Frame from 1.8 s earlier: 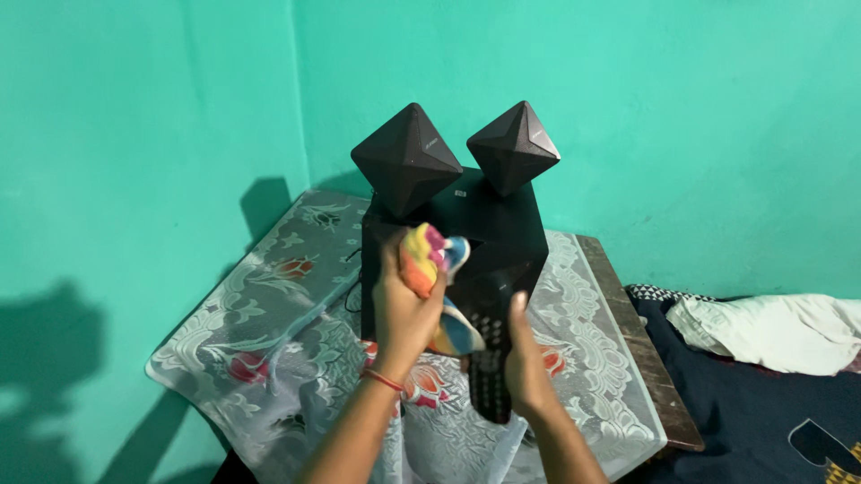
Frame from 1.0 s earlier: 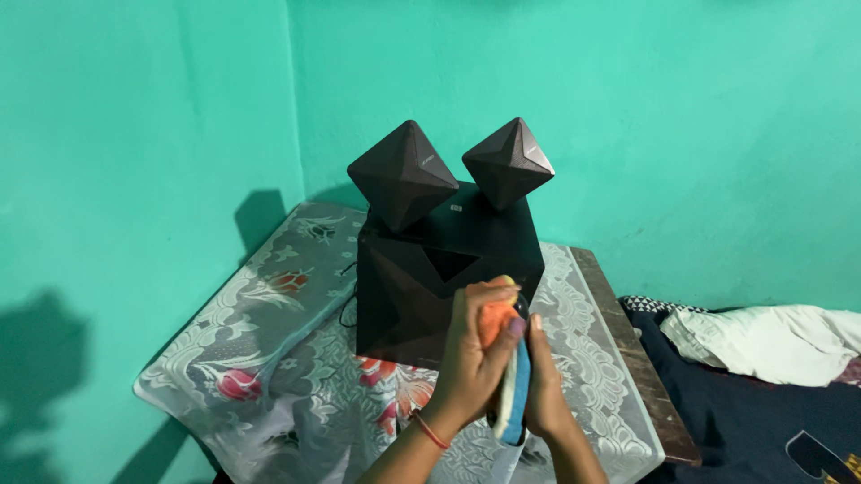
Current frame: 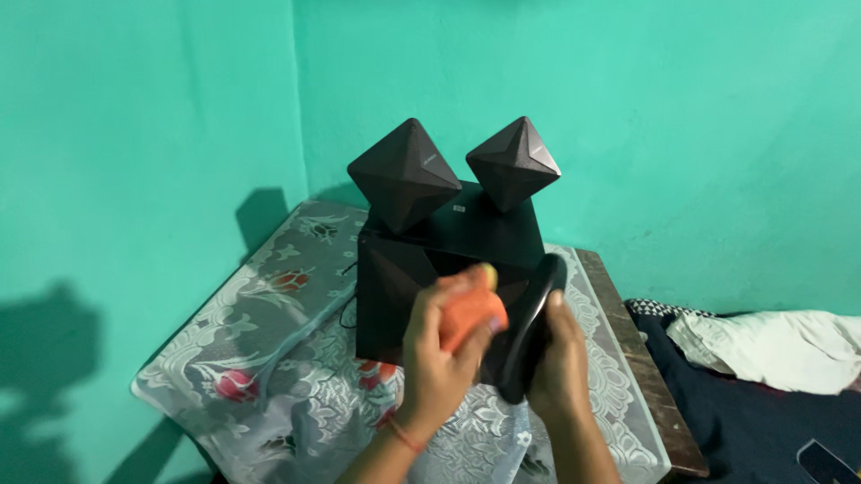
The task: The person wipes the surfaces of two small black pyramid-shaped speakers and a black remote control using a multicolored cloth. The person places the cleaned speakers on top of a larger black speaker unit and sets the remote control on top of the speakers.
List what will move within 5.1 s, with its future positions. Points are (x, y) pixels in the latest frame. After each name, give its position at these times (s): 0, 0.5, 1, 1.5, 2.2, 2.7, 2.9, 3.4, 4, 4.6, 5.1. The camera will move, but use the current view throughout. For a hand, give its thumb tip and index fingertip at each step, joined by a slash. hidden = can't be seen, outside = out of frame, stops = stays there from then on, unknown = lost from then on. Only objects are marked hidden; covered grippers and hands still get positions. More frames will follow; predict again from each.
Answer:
black remote control: (531, 327) (527, 302) (509, 355) (513, 334) (506, 350) (522, 370) (519, 365) (527, 338) (577, 317) (582, 305) (557, 323)
multicolored cloth: (471, 313) (506, 352) (491, 324) (474, 305) (460, 317) (502, 310) (495, 296) (480, 291) (527, 344) (470, 306) (500, 302)
left hand: (492, 322)/(464, 282) (504, 354)/(504, 316) (482, 305)/(475, 288) (485, 303)/(478, 269) (502, 336)/(454, 279) (535, 324)/(505, 271) (523, 302)/(503, 263) (476, 259)/(472, 239) (553, 329)/(525, 289) (494, 312)/(454, 271) (544, 308)/(509, 269)
right hand: (556, 296)/(525, 291) (549, 284)/(542, 264) (513, 305)/(502, 275) (530, 299)/(531, 274) (533, 302)/(501, 288) (577, 308)/(501, 290) (558, 315)/(503, 291) (568, 312)/(535, 274) (655, 321)/(567, 293) (658, 307)/(626, 287) (623, 311)/(584, 308)

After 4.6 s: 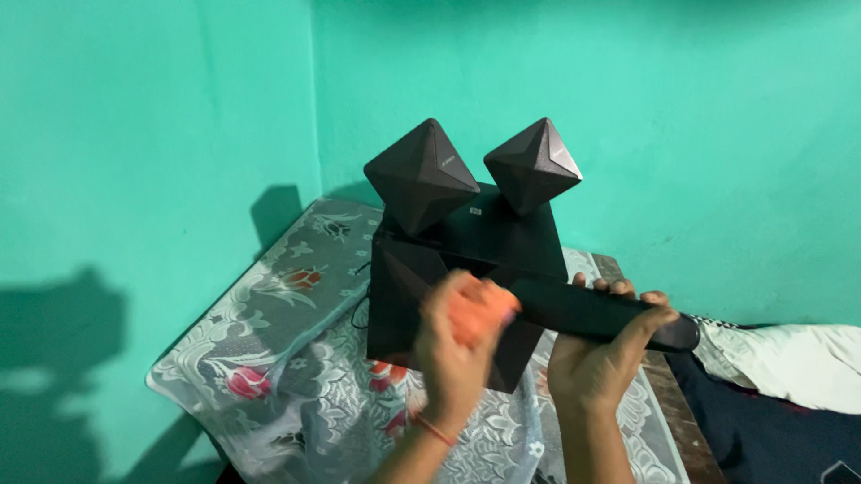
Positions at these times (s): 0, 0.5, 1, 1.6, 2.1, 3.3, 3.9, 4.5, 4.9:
black remote control: (592, 313) (566, 331) (556, 327) (513, 370) (519, 334) (525, 288) (519, 246) (530, 230) (522, 229)
multicolored cloth: (478, 309) (507, 306) (482, 294) (457, 296) (434, 305) (442, 300) (488, 276) (526, 270) (479, 268)
left hand: (502, 317)/(462, 273) (552, 315)/(518, 274) (496, 253)/(491, 252) (464, 272)/(471, 290) (448, 281)/(426, 261) (461, 279)/(428, 253) (511, 260)/(464, 244) (551, 269)/(512, 242) (502, 261)/(462, 243)
right hand: (672, 319)/(638, 297) (635, 321)/(595, 316) (596, 320)/(578, 311) (492, 372)/(506, 346) (601, 315)/(576, 325) (589, 261)/(585, 265) (541, 235)/(539, 224) (526, 246)/(535, 227) (530, 249)/(521, 217)

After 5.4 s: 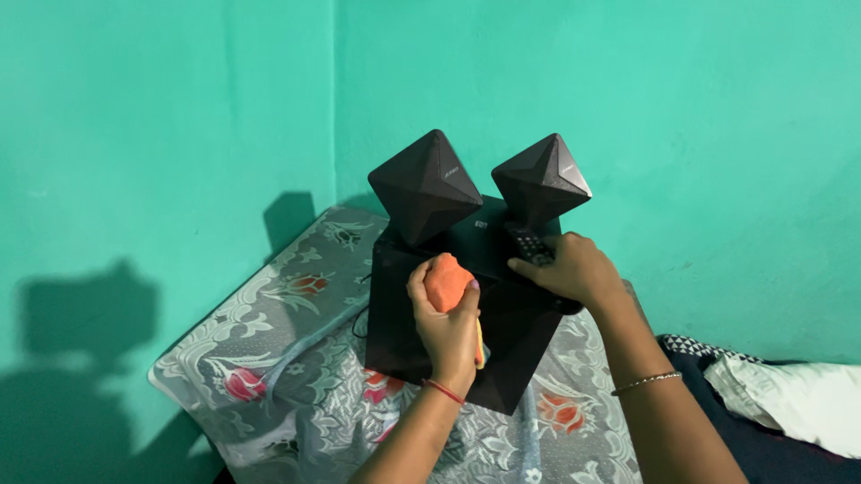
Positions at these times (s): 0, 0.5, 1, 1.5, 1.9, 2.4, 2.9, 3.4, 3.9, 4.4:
black remote control: (535, 253) (500, 237) (499, 233) (478, 260) stops
multicolored cloth: (449, 286) (464, 283) (466, 281) (325, 323) (276, 332) (261, 348) stops
left hand: (475, 285)/(441, 261) (493, 285)/(456, 256) (494, 285)/(459, 254) (357, 321)/(304, 302) (289, 342)/(256, 311) (328, 303)/(298, 273) (432, 297)/(406, 235) (471, 290)/(450, 218) (460, 271)/(434, 200) (456, 259)/(429, 190)
right hand: (515, 271)/(544, 260) (482, 251)/(507, 241) (479, 237)/(509, 232) (367, 315)/(393, 273) (304, 355)/(315, 320) (338, 342)/(348, 328) (472, 330)/(486, 309) (507, 305)/(538, 254) (490, 271)/(532, 225) (479, 257)/(522, 214)

